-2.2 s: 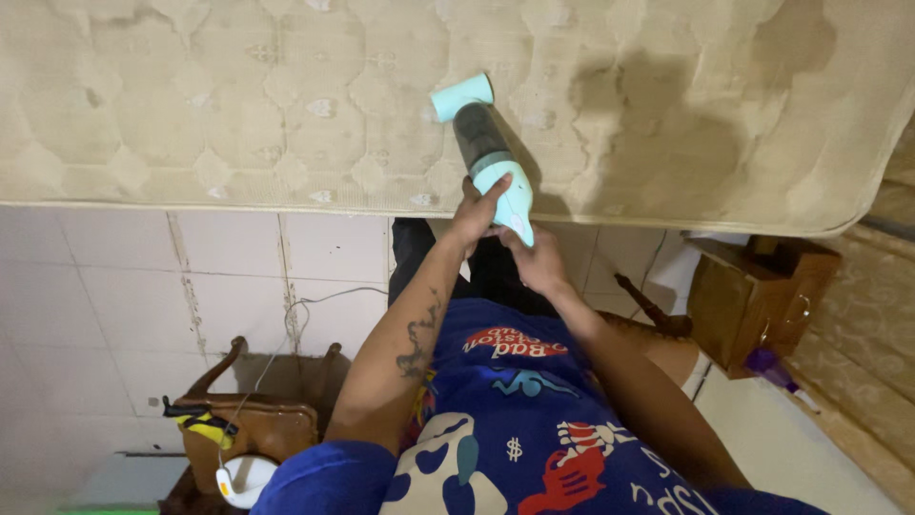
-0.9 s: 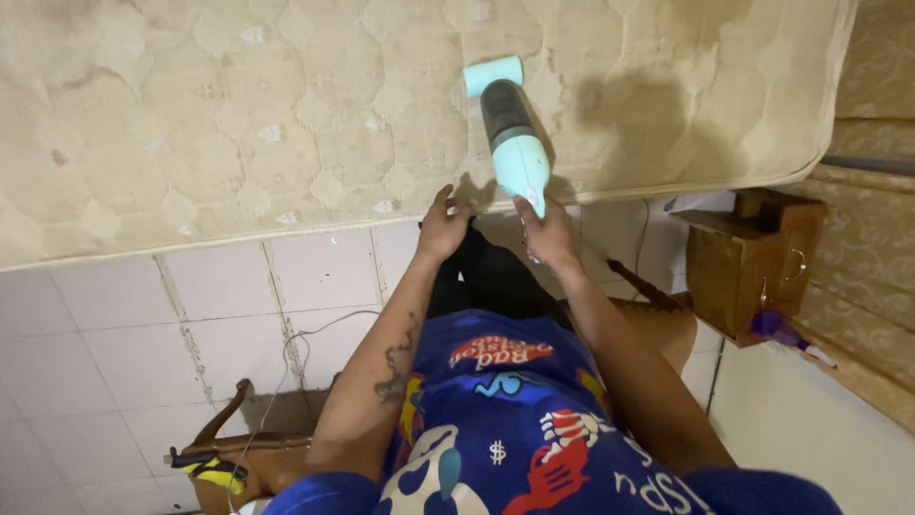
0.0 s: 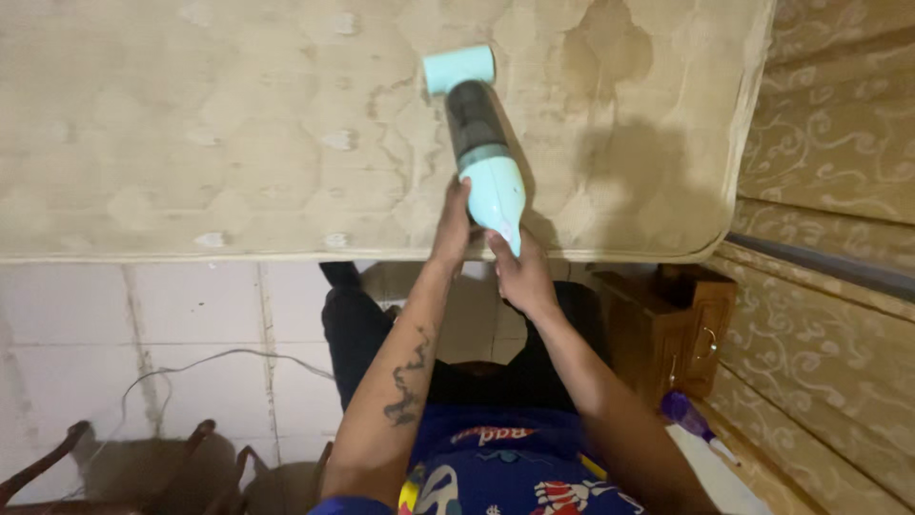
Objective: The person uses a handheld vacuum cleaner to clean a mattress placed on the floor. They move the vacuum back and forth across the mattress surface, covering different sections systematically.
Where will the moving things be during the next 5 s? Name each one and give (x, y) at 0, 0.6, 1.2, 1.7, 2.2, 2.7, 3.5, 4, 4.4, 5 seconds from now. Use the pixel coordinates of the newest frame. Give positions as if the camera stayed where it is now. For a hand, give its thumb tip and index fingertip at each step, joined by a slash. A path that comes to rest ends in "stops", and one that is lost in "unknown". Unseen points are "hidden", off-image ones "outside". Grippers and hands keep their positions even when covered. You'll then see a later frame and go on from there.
mint-green handheld vacuum cleaner: (486, 160) (513, 187) (543, 226) (535, 222) (469, 251) (417, 180) (486, 231) (482, 236) (459, 225) (478, 241)
left hand: (463, 180)/(465, 170) (490, 186)/(478, 157) (520, 232)/(505, 200) (511, 219)/(496, 190) (454, 257)/(438, 227) (394, 181)/(384, 157) (469, 243)/(451, 212) (446, 270)/(421, 237) (430, 276)/(394, 244) (441, 279)/(404, 246)
right hand: (491, 232)/(491, 233) (515, 260)/(510, 257) (537, 316)/(551, 295) (547, 297)/(578, 256) (498, 328)/(517, 282) (447, 252)/(466, 200) (513, 297)/(506, 297) (514, 288)/(511, 294) (491, 270)/(495, 279) (506, 289)/(507, 300)

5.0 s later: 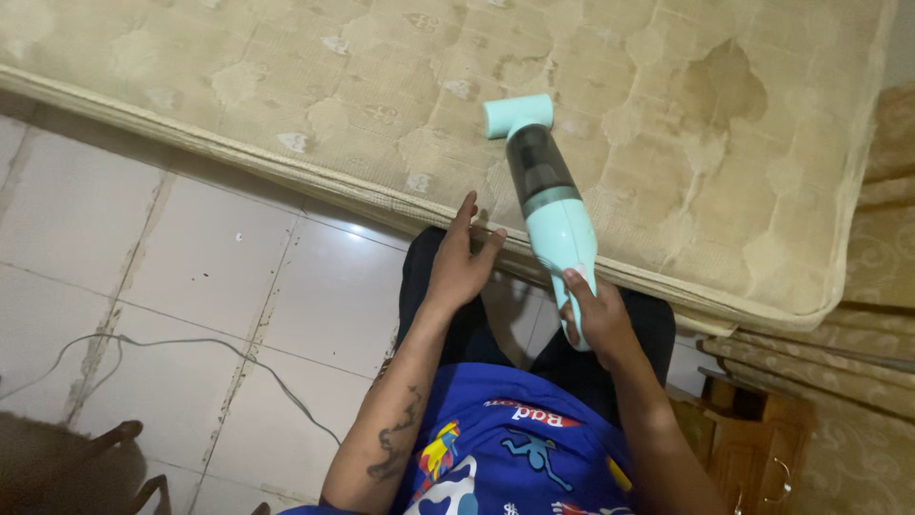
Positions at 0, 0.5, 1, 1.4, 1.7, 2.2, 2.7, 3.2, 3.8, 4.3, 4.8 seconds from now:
mint-green handheld vacuum cleaner: (555, 207) (582, 156) (711, 227) (736, 240) (764, 276) (836, 236) (814, 309) (860, 293) (818, 354) (798, 360) (817, 330)
left hand: (502, 234)/(469, 194) (506, 237)/(475, 195) (542, 248)/(521, 206) (616, 267)/(598, 216) (657, 283)/(639, 232) (722, 277)/(710, 223) (729, 304)/(721, 252) (734, 320)/(728, 265) (714, 355)/(710, 300) (706, 350)/(700, 293) (702, 347)/(694, 291)
right hand: (572, 270)/(564, 291) (588, 210)/(575, 232) (713, 285)/(691, 305) (721, 292)/(699, 311) (751, 333)/(724, 347) (826, 279)/(792, 298) (799, 367)/(763, 381) (858, 333)/(816, 356) (806, 410)/(770, 430) (785, 419)/(753, 438) (802, 381)/(773, 403)

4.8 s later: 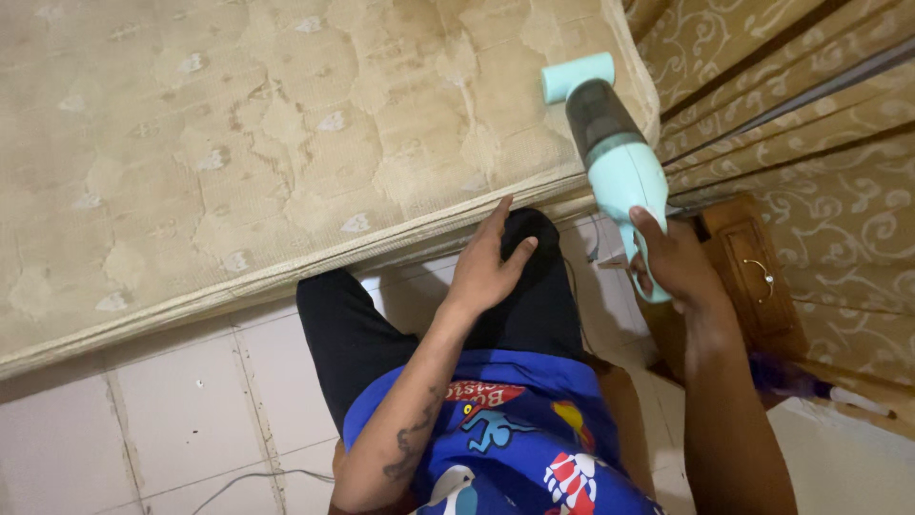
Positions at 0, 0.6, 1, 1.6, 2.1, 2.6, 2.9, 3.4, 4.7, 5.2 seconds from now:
mint-green handheld vacuum cleaner: (620, 157) (573, 192) (540, 137) (496, 180) (442, 195) (395, 182) (408, 222) (359, 226) (376, 260) (328, 270)
left hand: (533, 241)/(504, 196) (518, 240)/(489, 196) (490, 237)/(460, 198) (470, 239)/(439, 200) (430, 246)/(397, 214) (396, 247)/(359, 217) (378, 255)/(339, 228) (362, 267)/(322, 241) (341, 282)/(296, 259) (302, 300)/(258, 285)
right hand: (635, 211)/(632, 243) (595, 248)/(592, 278) (560, 183)/(568, 216) (530, 224)/(541, 255) (482, 243)/(497, 268) (436, 220)/(457, 250) (454, 261)/(481, 290) (406, 262)/(436, 291) (428, 292)/(463, 312) (381, 297)/(418, 313)

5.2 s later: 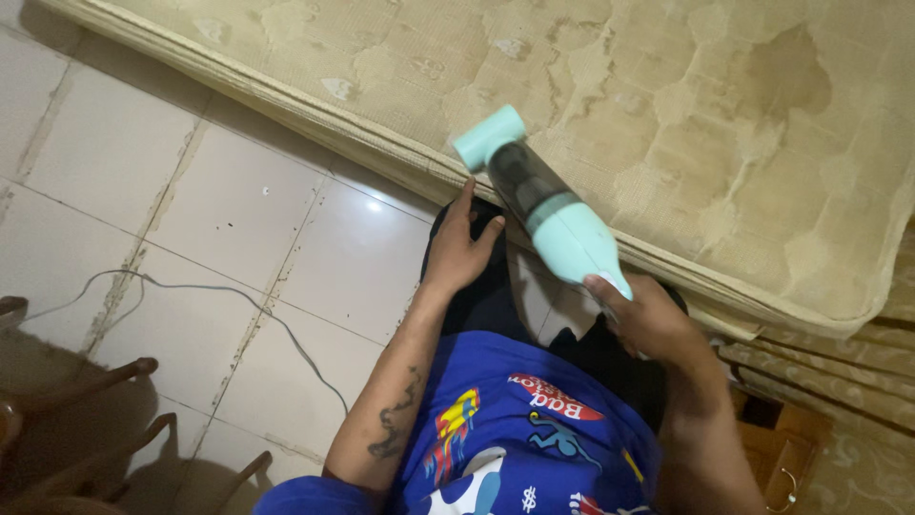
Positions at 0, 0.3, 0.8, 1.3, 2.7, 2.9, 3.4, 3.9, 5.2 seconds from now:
mint-green handheld vacuum cleaner: (558, 219) (548, 212) (527, 208) (573, 181) (648, 208) (649, 178) (714, 221) (717, 187) (745, 188)
left hand: (501, 219)/(468, 176) (491, 214)/(456, 174) (487, 213)/(452, 172) (533, 227)/(512, 182) (564, 239)/(547, 194) (562, 239)/(544, 193) (604, 255)/(590, 205) (594, 247)/(579, 198) (608, 248)/(594, 197)
right hand: (592, 278)/(598, 313) (577, 269)/(587, 304) (562, 283)/(566, 292) (593, 259)/(622, 207) (657, 283)/(685, 239) (655, 244)/(684, 200) (714, 290)/(754, 253) (709, 252)/(745, 213) (738, 246)/(780, 210)

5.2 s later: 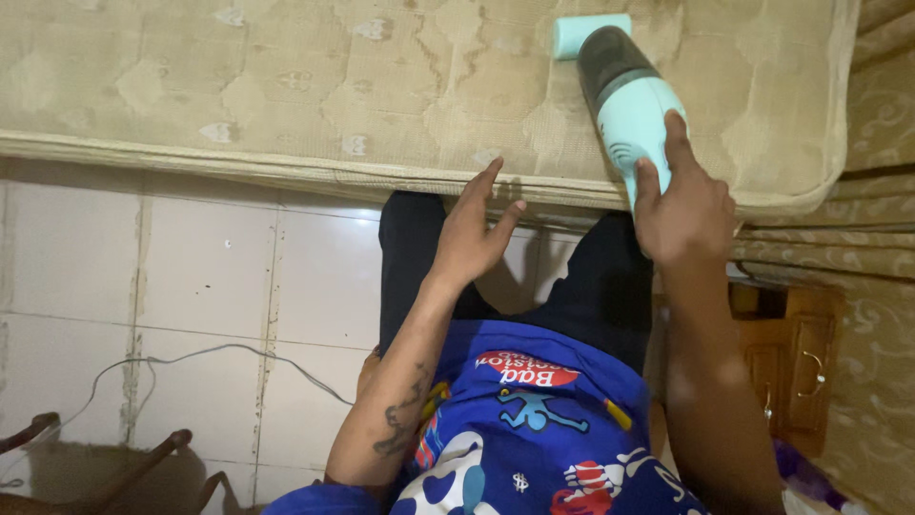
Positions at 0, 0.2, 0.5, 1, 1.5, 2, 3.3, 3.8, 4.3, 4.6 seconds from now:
mint-green handheld vacuum cleaner: (632, 99) (634, 107) (655, 186) (654, 108) (700, 159) (718, 139) (782, 126) (725, 164) (585, 182) (555, 199)
left hand: (520, 205)/(494, 157) (516, 204)/(489, 156) (524, 211)/(500, 166) (526, 207)/(500, 160) (567, 209)/(547, 161) (574, 206)/(555, 156) (634, 211)/(622, 158) (626, 208)/(610, 189) (570, 178)/(530, 169) (544, 192)/(505, 175)
right hand: (643, 162)/(676, 110) (643, 174)/(675, 122) (670, 257)/(703, 210) (664, 178)/(698, 127) (713, 234)/(752, 189) (722, 213)/(764, 168) (770, 194)/(821, 155) (721, 244)/(761, 196) (613, 274)/(625, 215) (577, 293)/(589, 232)

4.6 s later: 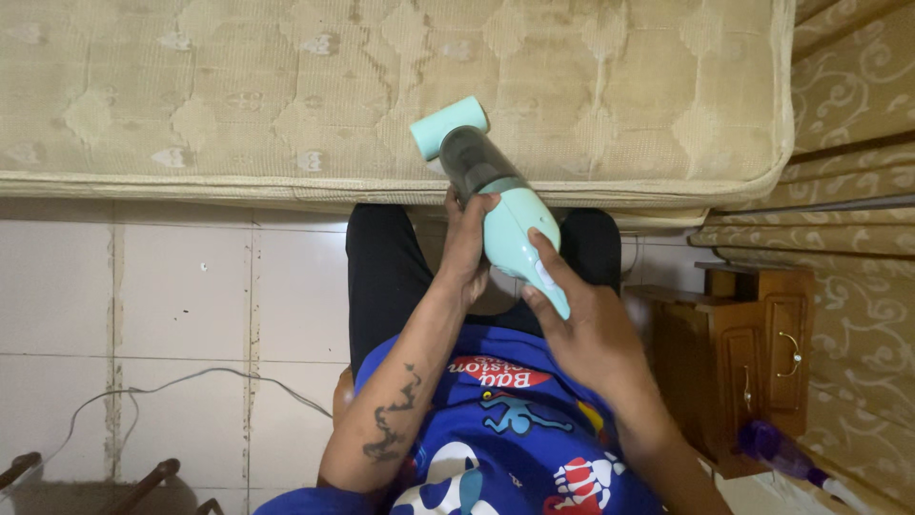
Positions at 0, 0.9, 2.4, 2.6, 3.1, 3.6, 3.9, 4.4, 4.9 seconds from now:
mint-green handheld vacuum cleaner: (503, 200) (584, 109) (632, 92) (671, 146) (761, 144) (786, 158) (775, 210) (684, 231) (668, 144)
left hand: (493, 194)/(461, 179) (582, 84)/(531, 93) (590, 155)/(543, 116) (603, 168)/(561, 117) (660, 189)/(630, 117) (677, 211)/(662, 134) (672, 237)/(657, 160) (636, 248)/(625, 176) (609, 225)/(586, 155)
right hand: (527, 291)/(534, 230) (591, 180)/(617, 124) (661, 147)/(636, 175) (696, 220)/(668, 236) (781, 211)/(741, 226) (803, 218)/(759, 237) (790, 276)/(749, 296) (710, 298)/(683, 315) (690, 194)/(665, 217)

